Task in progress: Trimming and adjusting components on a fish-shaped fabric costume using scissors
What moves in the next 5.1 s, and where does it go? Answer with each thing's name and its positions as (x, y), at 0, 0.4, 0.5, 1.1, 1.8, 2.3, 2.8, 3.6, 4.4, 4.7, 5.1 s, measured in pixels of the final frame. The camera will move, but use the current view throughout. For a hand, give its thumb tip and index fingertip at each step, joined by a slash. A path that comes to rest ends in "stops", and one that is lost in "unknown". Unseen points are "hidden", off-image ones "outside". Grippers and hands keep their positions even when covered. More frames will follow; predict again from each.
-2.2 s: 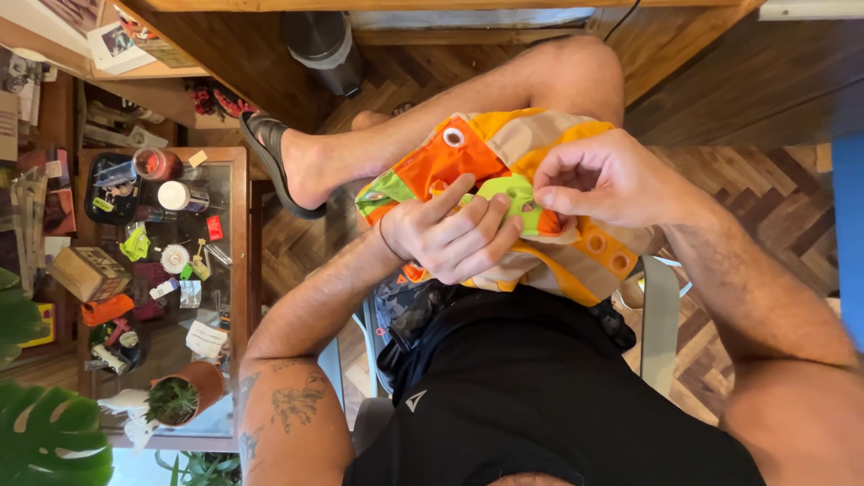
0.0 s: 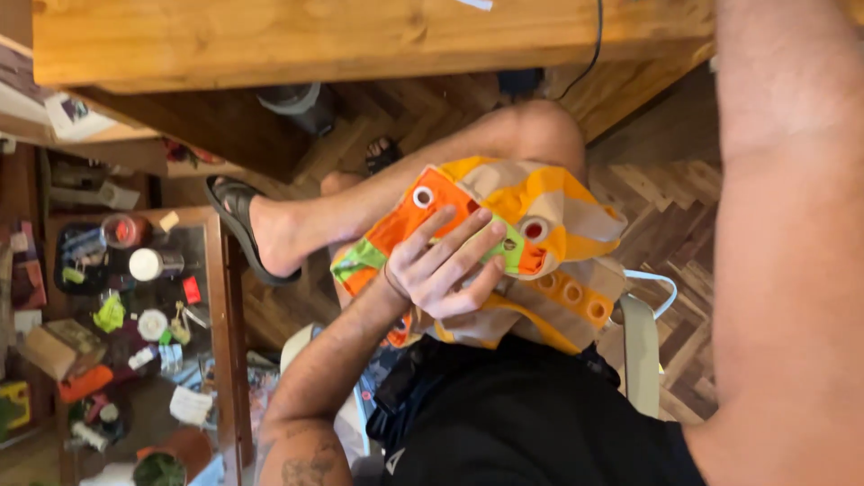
orange striped fabric fish costume: (499, 250) (502, 255) (504, 259) (496, 280) (494, 274) (499, 274) (505, 267) (502, 269) (493, 267) (491, 272) (501, 275)
large black-handled scissors: hidden hidden (815, 48) (615, 237) (613, 258) (613, 258) (607, 268) (606, 288) (610, 300) (608, 303) (680, 216)
left hand: (500, 274)/(506, 264) (495, 276)/(500, 282) (488, 285)/(492, 287) (489, 329)/(486, 315) (506, 343)/(492, 317) (502, 337)/(492, 304) (503, 329)/(498, 300) (511, 329)/(504, 299) (503, 338)/(503, 302) (507, 335)/(503, 301) (493, 304)/(493, 298)

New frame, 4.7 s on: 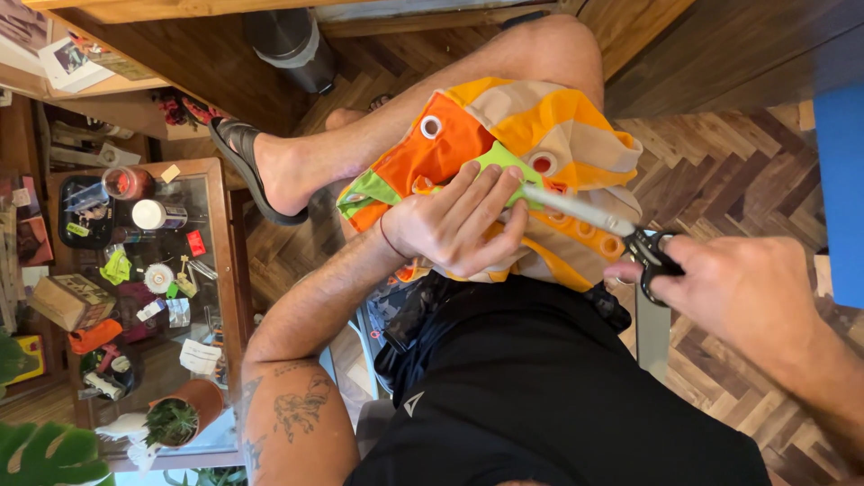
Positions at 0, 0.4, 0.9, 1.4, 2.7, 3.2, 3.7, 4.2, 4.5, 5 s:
orange striped fabric fish costume: (506, 175) (516, 177) (493, 192) (492, 190) (513, 200) (508, 197) (515, 174) (529, 187) (508, 170) (506, 180)
large black-handled scissors: (621, 227) (699, 124) (583, 100) (632, 55) (614, 39) (626, 37) (680, 77) (666, 207) (618, 228) (624, 235)
left hand: (522, 238)/(518, 207) (509, 208)/(508, 202) (475, 148)/(474, 140) (512, 129)/(498, 92) (535, 131)/(519, 102) (510, 148)/(508, 129) (561, 218)/(545, 193) (534, 166)/(536, 160) (552, 198)/(520, 212) (540, 168)/(547, 165)
right hand: (617, 287)/(688, 281) (631, 202)/(633, 190) (499, 155)/(527, 134) (516, 112)/(528, 80) (536, 107)/(544, 104) (545, 112)/(551, 103) (567, 147)/(575, 117) (590, 164)/(598, 164) (568, 166)/(578, 169) (566, 190)/(584, 177)

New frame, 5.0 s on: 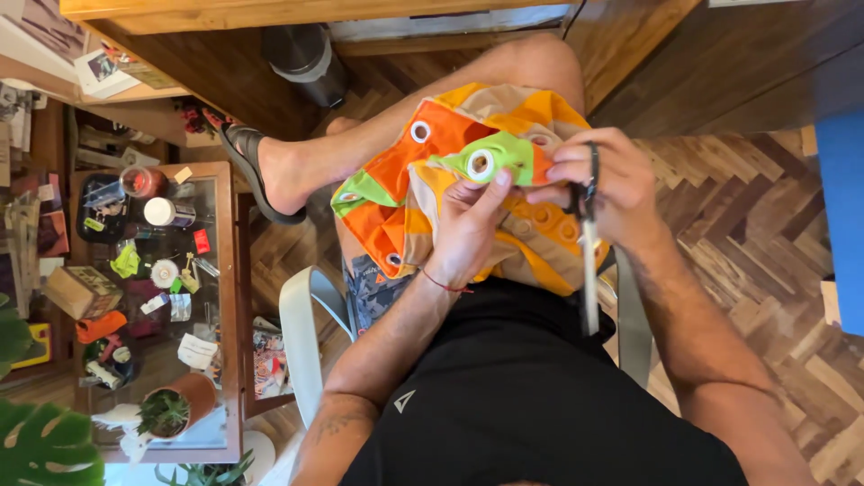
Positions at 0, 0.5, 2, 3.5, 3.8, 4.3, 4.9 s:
large black-handled scissors: (589, 229) (645, 184) (594, 236) (588, 232) (587, 232) (600, 219) (599, 224)
left hand: (510, 165)/(518, 163) (513, 187)/(526, 168) (494, 187)/(504, 169) (489, 191)/(505, 197) (488, 193)/(501, 195) (482, 182)/(493, 180) (486, 186)/(498, 187)
right hand: (534, 186)/(550, 174) (622, 228)/(721, 218) (630, 271)/(650, 289) (617, 268)/(670, 277) (619, 270)/(675, 265) (647, 253)/(674, 263) (639, 253)/(689, 262)

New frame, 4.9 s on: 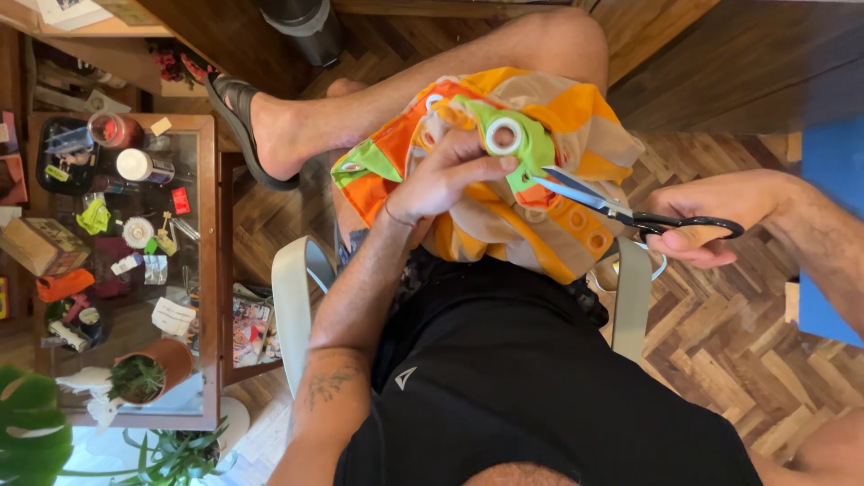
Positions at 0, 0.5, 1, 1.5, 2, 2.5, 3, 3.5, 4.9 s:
orange striped fabric fish costume: (499, 169) (505, 166) (500, 167) (493, 167) (487, 173) (483, 173) (484, 173) (486, 167) (516, 134)
large black-handled scissors: (624, 215) (625, 215) (628, 216) (649, 144) (636, 145) (639, 147) (635, 144) (652, 138) hidden
left hand: (514, 166)/(526, 168) (523, 167)/(525, 178) (521, 165)/(526, 173) (522, 144)/(544, 150) (520, 148)/(540, 157) (520, 147)/(538, 157) (518, 147)/(518, 169) (522, 153)/(525, 133) (502, 116)/(515, 127)
right hand: (667, 249)/(711, 261) (671, 245)/(714, 260) (671, 252)/(720, 267) (634, 183)/(739, 187) (644, 174)/(723, 175) (631, 183)/(729, 177) (681, 156)/(726, 175) (637, 184)/(723, 182) unknown

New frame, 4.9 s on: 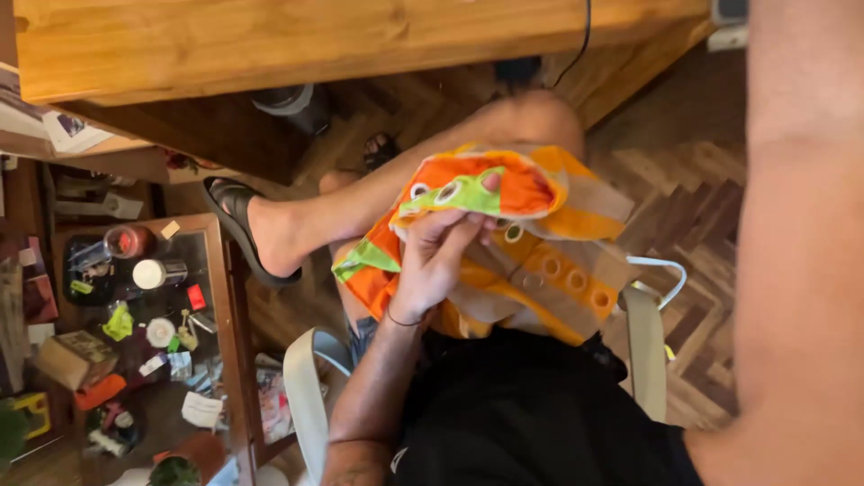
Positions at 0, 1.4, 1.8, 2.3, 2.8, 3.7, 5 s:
orange striped fabric fish costume: (493, 229) (485, 308) (497, 304) (495, 309) (496, 315) (494, 319) (475, 311)
left hand: (476, 214)/(491, 221) (467, 252)/(471, 233) (519, 234)/(508, 190) (519, 267)/(510, 269) (526, 290)/(511, 264) (533, 310)/(521, 304) (495, 327)/(473, 335)

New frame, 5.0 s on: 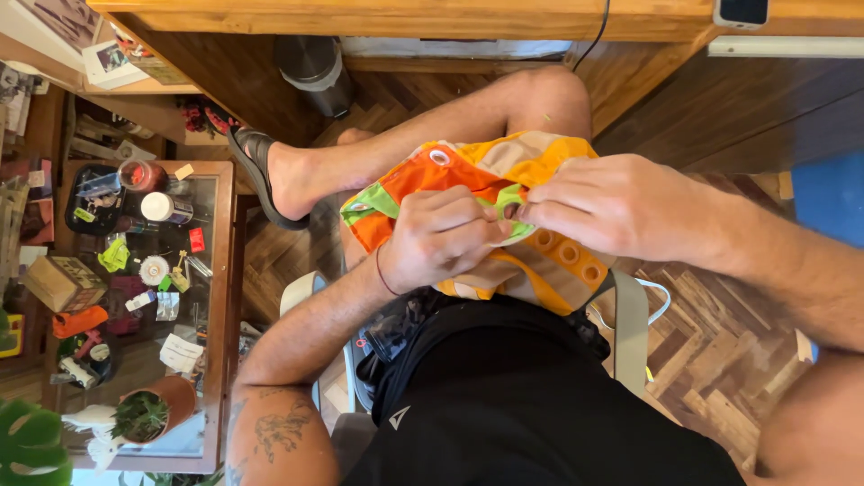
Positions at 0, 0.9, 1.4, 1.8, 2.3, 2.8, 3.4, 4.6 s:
orange striped fabric fish costume: (493, 216) (482, 207) (481, 205) (484, 198) (481, 202) (488, 220) (509, 203) (550, 284)
left hand: (511, 225)/(489, 237) (488, 215)/(503, 216) (490, 209)/(485, 219) (491, 208)/(499, 198) (482, 204)/(492, 221) (489, 191)/(481, 166) (506, 153)/(513, 129) (530, 292)/(532, 284)
right hand: (541, 211)/(535, 212) (525, 203)/(506, 196) (511, 189)/(502, 180) (521, 189)/(513, 176) (509, 194)/(498, 180) (500, 175)/(507, 165) (538, 118)/(532, 101) (594, 263)/(595, 256)

